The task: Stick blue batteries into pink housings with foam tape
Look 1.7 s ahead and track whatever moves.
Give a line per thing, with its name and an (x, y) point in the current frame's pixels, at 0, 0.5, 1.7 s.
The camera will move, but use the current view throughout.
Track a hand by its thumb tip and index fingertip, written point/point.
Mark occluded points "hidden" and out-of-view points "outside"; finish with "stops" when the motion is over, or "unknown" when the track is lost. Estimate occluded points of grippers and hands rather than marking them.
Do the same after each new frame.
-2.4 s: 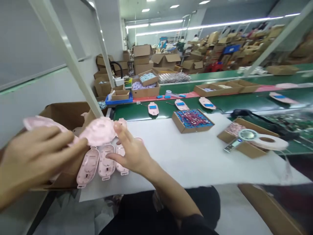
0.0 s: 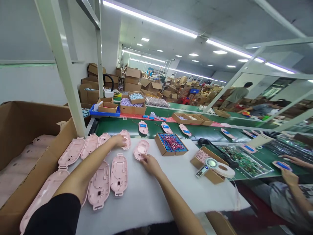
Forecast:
empty pink housing: (125, 139) (120, 142) (120, 146)
empty pink housing: (141, 149) (132, 142) (132, 146)
left hand: (126, 146)/(127, 141) (120, 150)/(121, 144) (122, 153)/(122, 146)
right hand: (141, 160)/(140, 155) (139, 151)/(133, 148) (140, 154)/(134, 151)

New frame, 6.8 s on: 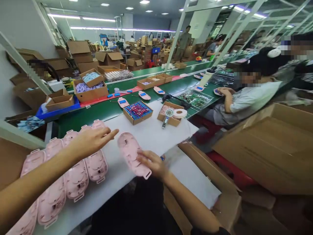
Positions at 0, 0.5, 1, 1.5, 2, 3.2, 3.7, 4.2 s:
empty pink housing: (87, 155) (123, 152) (123, 147) (127, 145) (127, 144) (115, 125) (115, 125) (124, 119)
empty pink housing: (133, 155) (143, 143) (146, 142) (152, 142) (153, 142) (125, 121) stops
left hand: (107, 134)/(119, 131) (119, 168)/(126, 168) (114, 159)/(122, 153) (115, 151)/(120, 150) (121, 148)/(123, 149) (111, 131)/(113, 130) (112, 126)/(114, 125) (135, 116)/(132, 111)
right hand: (143, 162)/(137, 157) (143, 150)/(139, 144) (150, 150)/(150, 140) (157, 150)/(158, 141) (159, 153)/(158, 146) (124, 128)/(127, 127) (130, 122)/(132, 116) (135, 117)/(136, 112)

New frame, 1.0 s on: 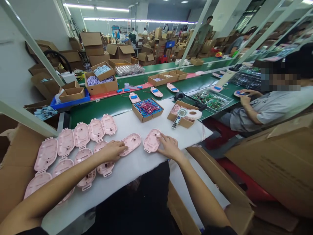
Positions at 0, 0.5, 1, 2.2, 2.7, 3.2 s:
empty pink housing: (129, 144) (133, 142) (133, 141) (122, 121) (122, 120) (131, 115)
empty pink housing: (153, 140) (159, 141) (159, 141) (132, 117) stops
left hand: (119, 155)/(127, 150) (121, 146)/(126, 146) (127, 144)/(129, 145) (117, 126)/(119, 126) (120, 121)/(121, 120) (143, 113)/(140, 108)
right hand: (156, 149)/(156, 138) (164, 150)/(166, 140) (165, 152)/(165, 146) (131, 125)/(134, 123) (138, 118)/(140, 112) (143, 114)/(144, 109)

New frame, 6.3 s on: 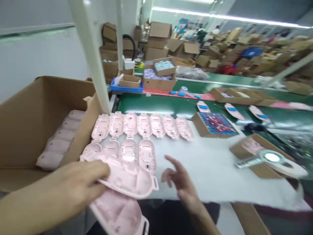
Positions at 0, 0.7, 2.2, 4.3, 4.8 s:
empty pink housing: hidden (174, 167) (176, 160) (167, 151) (167, 151)
empty pink housing: hidden (205, 171) (201, 163) (183, 155) (183, 155)
right hand: (180, 189)/(166, 159) (207, 193)/(201, 187) (199, 182)/(195, 171) (225, 160)/(209, 158) (229, 207)/(202, 167)

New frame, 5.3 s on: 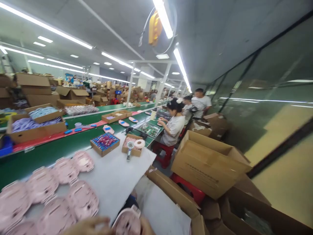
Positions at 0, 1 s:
empty pink housing: (127, 223) (106, 180)
left hand: (106, 234)/outside (92, 212)/(94, 197)
right hand: (134, 222)/(130, 206) (113, 183)/(117, 178)

